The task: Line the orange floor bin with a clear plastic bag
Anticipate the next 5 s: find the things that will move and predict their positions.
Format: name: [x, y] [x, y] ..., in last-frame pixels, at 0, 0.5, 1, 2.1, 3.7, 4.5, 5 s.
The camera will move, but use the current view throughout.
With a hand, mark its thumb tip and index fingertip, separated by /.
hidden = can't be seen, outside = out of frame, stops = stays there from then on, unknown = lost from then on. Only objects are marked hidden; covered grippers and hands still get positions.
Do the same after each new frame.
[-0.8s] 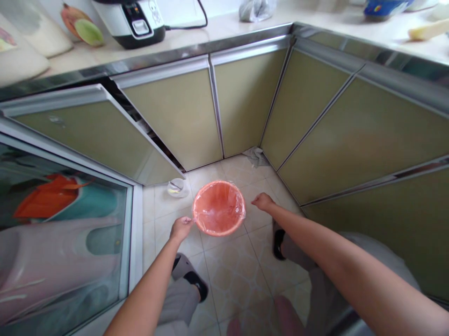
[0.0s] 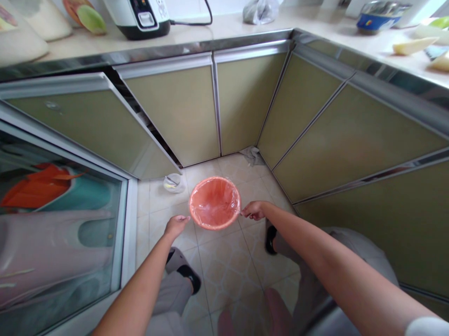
left hand: [191, 216]/[187, 223] [197, 218]/[194, 224] [197, 219]/[194, 223] [197, 219]/[194, 223] [191, 209]/[189, 211] [192, 207]/[192, 208] [193, 214]/[195, 206]
right hand: [238, 217]/[245, 215] [238, 218]/[240, 218] [242, 212]/[239, 216] [240, 210]/[242, 216] [239, 195]/[240, 196] [241, 192]/[241, 193] [238, 199]/[236, 199]

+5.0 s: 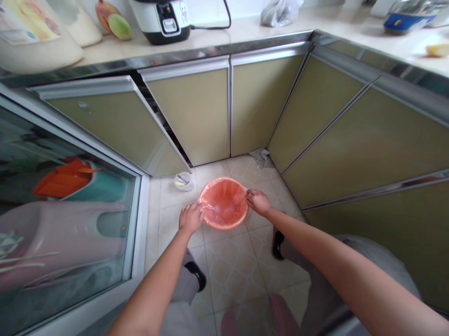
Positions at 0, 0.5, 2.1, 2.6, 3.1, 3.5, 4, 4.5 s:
left hand: [203, 212]/[204, 204] [191, 202]/[181, 185] [195, 216]/[203, 218] [204, 213]/[205, 215] [199, 205]/[200, 209] [198, 200]/[197, 203] [190, 194]/[191, 197] [183, 187]/[187, 184]
right hand: [247, 200]/[245, 200] [262, 202]/[256, 191] [253, 210]/[248, 217] unknown

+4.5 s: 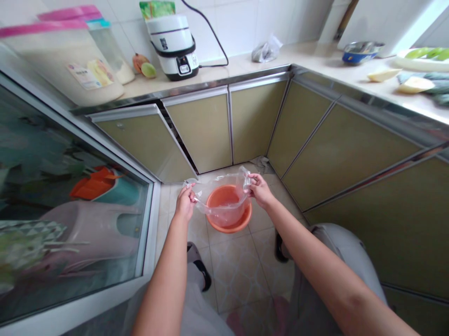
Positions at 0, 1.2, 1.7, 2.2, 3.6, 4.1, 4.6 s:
clear plastic bag: [222, 197] [240, 263] [228, 250] [233, 252] [233, 244] [232, 245] [238, 239]
left hand: [193, 185]/[195, 183] [201, 245]/[200, 247] [198, 241]/[194, 242] [190, 205]/[184, 222] [204, 220]/[199, 217] [210, 221]/[206, 223] [203, 222]/[201, 229]
right hand: [247, 187]/[250, 177] [285, 277]/[277, 260] [260, 244]/[259, 240] [256, 199]/[265, 216] [261, 213]/[263, 224] [256, 216]/[258, 218] [263, 218]/[264, 220]

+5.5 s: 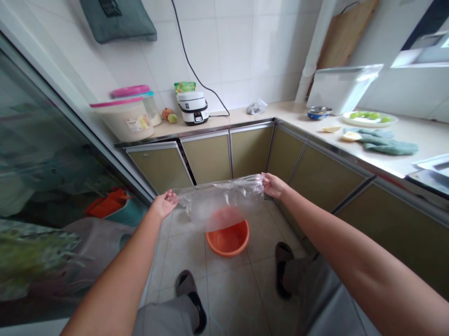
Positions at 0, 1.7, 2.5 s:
clear plastic bag: [219, 203] [216, 176] [218, 180]
left hand: [171, 190]/[170, 191] [226, 208]/[226, 208] [179, 185]/[178, 176]
right hand: [261, 174]/[260, 176] [236, 211]/[235, 204] [251, 171]/[253, 170]

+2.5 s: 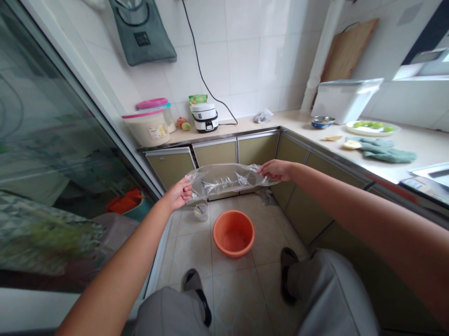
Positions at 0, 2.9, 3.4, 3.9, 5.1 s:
clear plastic bag: [227, 181] [230, 224] [231, 232] [233, 238] [233, 235]
left hand: [193, 185]/[192, 177] [211, 221]/[214, 219] [216, 244]/[218, 226] [216, 258]/[216, 228] [215, 240]/[216, 229]

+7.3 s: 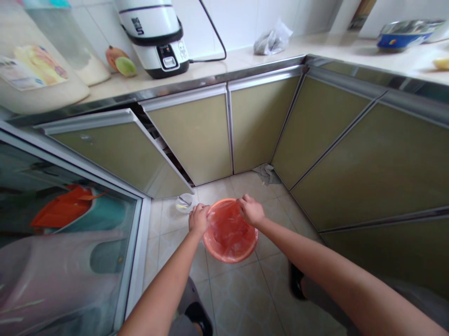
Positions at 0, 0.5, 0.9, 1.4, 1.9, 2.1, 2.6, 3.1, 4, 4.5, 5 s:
left hand: [211, 213]/[211, 208] [211, 209]/[211, 210] [208, 203]/[209, 205] [205, 204]/[206, 201] [206, 228]/[203, 215] [203, 231]/[197, 219] [212, 243]/[210, 226] [218, 220]/[216, 206] [204, 224]/[199, 214] [209, 246]/[208, 232] [192, 258]/[190, 238]
right hand: [241, 206]/[238, 203] [240, 200]/[239, 202] [237, 197]/[237, 199] [242, 195]/[241, 188] [245, 213]/[247, 199] [252, 213]/[254, 200] [248, 238]/[246, 219] [239, 220]/[240, 202] [243, 219]/[244, 202] [252, 241]/[246, 223] [269, 242]/[264, 216]

